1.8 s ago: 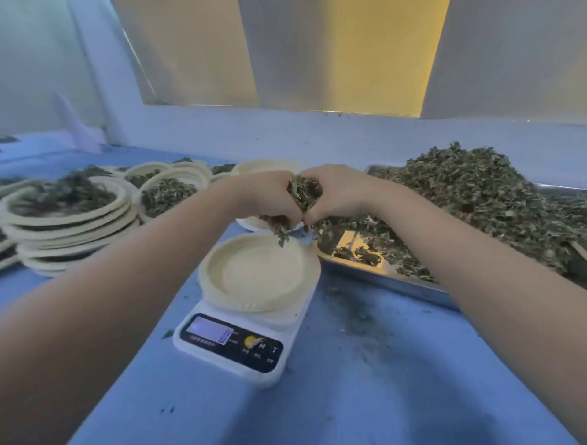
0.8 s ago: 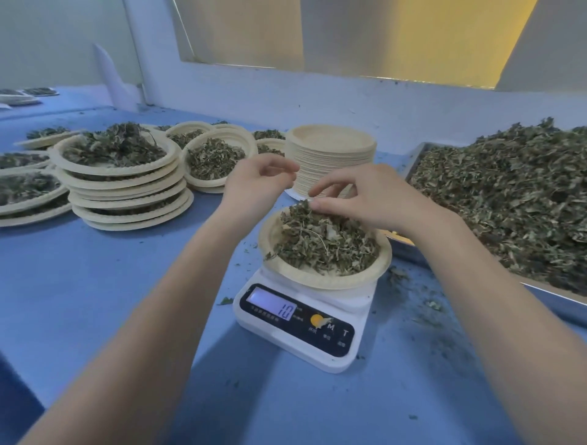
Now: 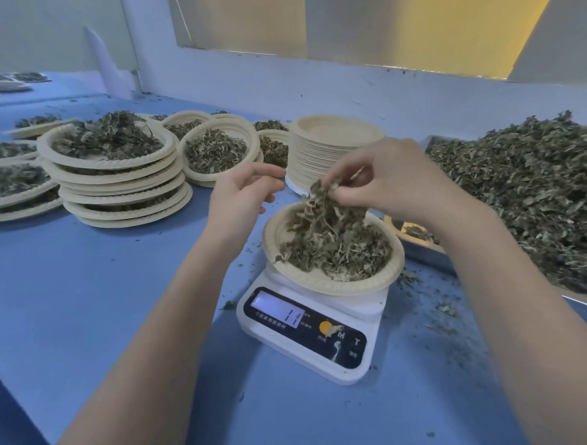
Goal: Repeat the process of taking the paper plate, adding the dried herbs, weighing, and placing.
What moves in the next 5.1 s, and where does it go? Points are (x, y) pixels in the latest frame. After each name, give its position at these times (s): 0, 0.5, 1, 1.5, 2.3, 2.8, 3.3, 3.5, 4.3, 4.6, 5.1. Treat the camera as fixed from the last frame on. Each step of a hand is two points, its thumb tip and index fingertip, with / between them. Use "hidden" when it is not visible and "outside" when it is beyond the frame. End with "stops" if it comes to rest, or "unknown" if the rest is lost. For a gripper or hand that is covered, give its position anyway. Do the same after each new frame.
pinch of dried herbs: (323, 202) (352, 165) hidden hidden hidden hidden hidden hidden hidden hidden hidden
pinch of dried herbs: hidden hidden hidden (345, 219) (365, 189) (352, 190) hidden hidden hidden hidden hidden
left hand: (277, 181)/(285, 173) (278, 188)/(288, 181) (282, 192)/(294, 183) (279, 192)/(292, 183) (281, 195)/(293, 186) stops
right hand: (329, 193)/(318, 188) (356, 153)/(355, 144) (366, 187)/(370, 184) (335, 211)/(322, 213) (362, 169)/(350, 165) (348, 174)/(339, 172) (373, 188)/(373, 184) (321, 205)/(322, 188) (348, 191)/(340, 191) (322, 261)/(308, 229) (349, 179)/(350, 164)

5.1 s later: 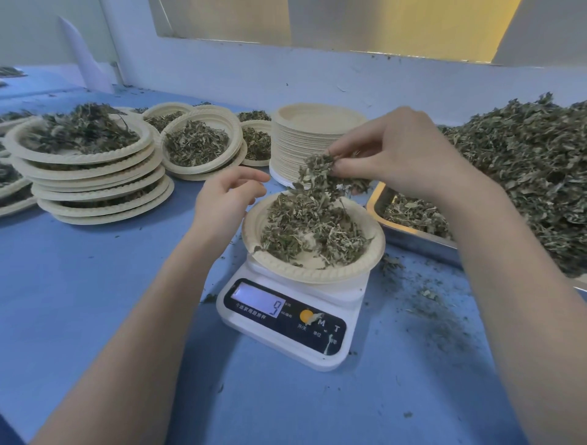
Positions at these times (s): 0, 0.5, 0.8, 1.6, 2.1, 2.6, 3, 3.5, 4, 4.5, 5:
pinch of dried herbs: (323, 177) (325, 182) (325, 181) (358, 185) (343, 194) hidden hidden hidden hidden hidden hidden
pinch of dried herbs: hidden hidden hidden hidden hidden hidden hidden (401, 221) (354, 183) hidden hidden
right hand: (326, 166)/(325, 150) (325, 173)/(319, 156) (329, 171)/(320, 156) (329, 171)/(323, 156) (313, 182)/(307, 172) (376, 182)/(374, 174) (383, 218)/(390, 217) (390, 214)/(387, 215) (356, 174)/(350, 156) (372, 197)/(364, 192) (347, 198)/(344, 186)

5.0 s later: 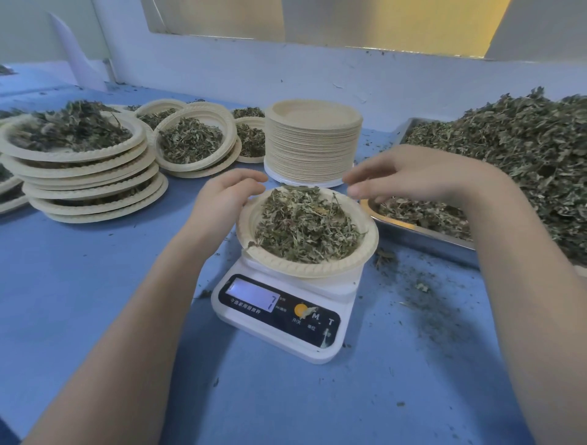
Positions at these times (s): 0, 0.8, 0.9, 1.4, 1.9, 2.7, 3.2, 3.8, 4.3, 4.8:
paper plate: (307, 232) (221, 180) (180, 151) (70, 119) (79, 133) (72, 131) stops
handful of dried herbs: (306, 226) (219, 173) (179, 150) (67, 115) (73, 127) stops
paper plate: (314, 115) (314, 115) (314, 115) (314, 115) (314, 115) (314, 115) (315, 116) (333, 72) (301, 206) (306, 230)
left hand: (258, 181)/(271, 176) (181, 146)/(184, 132) (138, 120)/(140, 108) (16, 85)/(30, 83) (12, 88)/(17, 86) (299, 97)/(285, 85) (272, 114)/(271, 110) (269, 70)/(280, 55) (237, 204)/(254, 191) (253, 191)/(233, 165)
right hand: (341, 193)/(338, 181) (263, 225)/(235, 126) (221, 195)/(200, 104) (102, 143)/(86, 79) (108, 146)/(90, 81) (320, 106)/(340, 84) (349, 124)/(348, 125) (372, 83)/(370, 92) (345, 204)/(339, 188) (331, 194)/(346, 167)

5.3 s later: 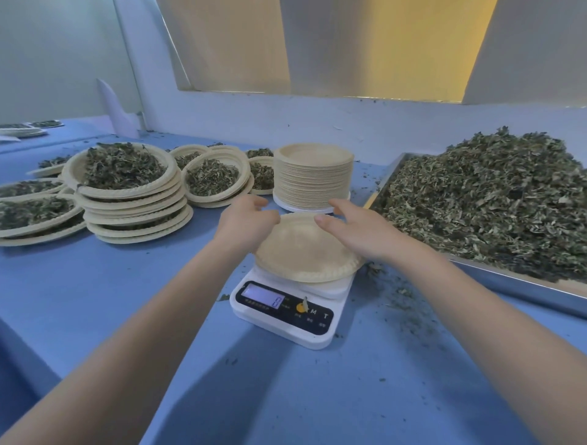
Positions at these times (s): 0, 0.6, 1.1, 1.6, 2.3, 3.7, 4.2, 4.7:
handful of dried herbs: hidden (438, 220) (435, 227) (420, 231) (434, 218) (309, 244) stops
left hand: (273, 214)/(265, 196) (424, 219)/(422, 202) (432, 248)/(429, 201) (421, 228)/(413, 199) (428, 235)/(434, 223) (300, 210)/(309, 196) (286, 207)/(292, 201) (275, 209)/(278, 197)
right hand: (315, 210)/(328, 191) (430, 234)/(446, 200) (438, 229)/(431, 204) (427, 210)/(413, 201) (436, 234)/(428, 211) (312, 214)/(297, 193) (291, 216)/(283, 203) (315, 227)/(311, 205)

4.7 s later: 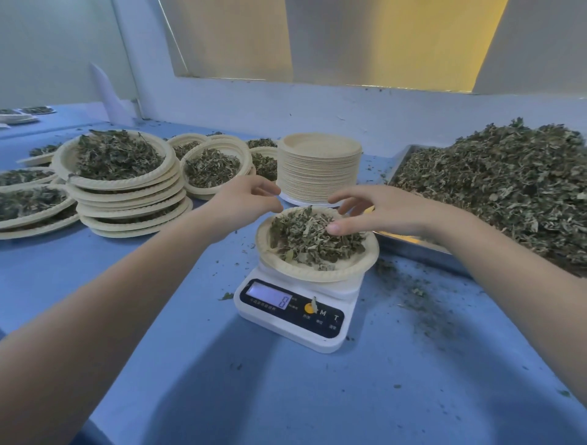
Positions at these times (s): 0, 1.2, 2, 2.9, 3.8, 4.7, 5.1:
pinch of dried herbs: hidden hidden hidden (295, 228) (321, 188) (367, 178) hidden
left hand: (281, 203)/(284, 190) (279, 190)/(293, 183) (329, 184)/(344, 181) (271, 194)/(284, 185) (293, 190)/(309, 181) (294, 191)/(310, 180) (285, 205)/(291, 193)
right hand: (326, 223)/(319, 199) (318, 173)/(319, 167) (364, 204)/(359, 195) (287, 222)/(289, 214) (330, 174)/(324, 176) (379, 167)/(372, 167) (350, 248)/(342, 196)

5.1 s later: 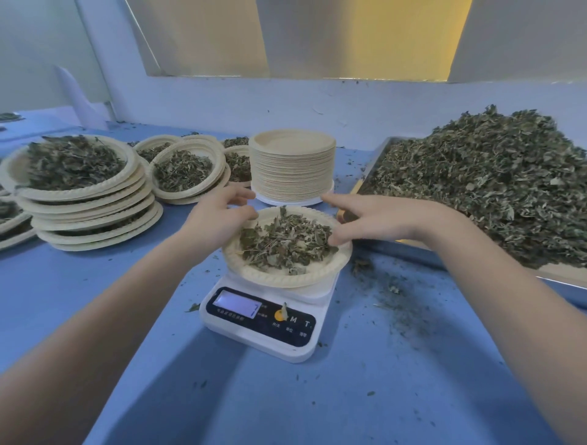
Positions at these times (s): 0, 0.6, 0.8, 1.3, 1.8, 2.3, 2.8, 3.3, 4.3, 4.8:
paper plate: (288, 247) (245, 206) (186, 160) (80, 166) (87, 169) (71, 168) stops
handful of dried herbs: (287, 241) (243, 202) (187, 157) (83, 163) (89, 166) (71, 165) stops
paper plate: (293, 142) (293, 142) (293, 142) (293, 142) (293, 142) (293, 142) (293, 142) (292, 149) (295, 198) (286, 245)
left hand: (254, 207)/(261, 194) (208, 168)/(212, 168) (152, 128)/(154, 126) (26, 130)/(37, 134) (32, 140)/(29, 140) (130, 105)/(130, 78) (283, 135)/(262, 118) (255, 148)/(252, 150) (239, 193)/(256, 185) (239, 216)/(227, 185)
right hand: (321, 249)/(313, 194) (275, 248)/(262, 160) (206, 192)/(203, 123) (91, 181)/(96, 128) (92, 177)/(93, 124) (129, 155)/(119, 92) (301, 139)/(311, 116) (324, 150)/(325, 150) (335, 192)/(322, 180) (316, 220)/(325, 198)

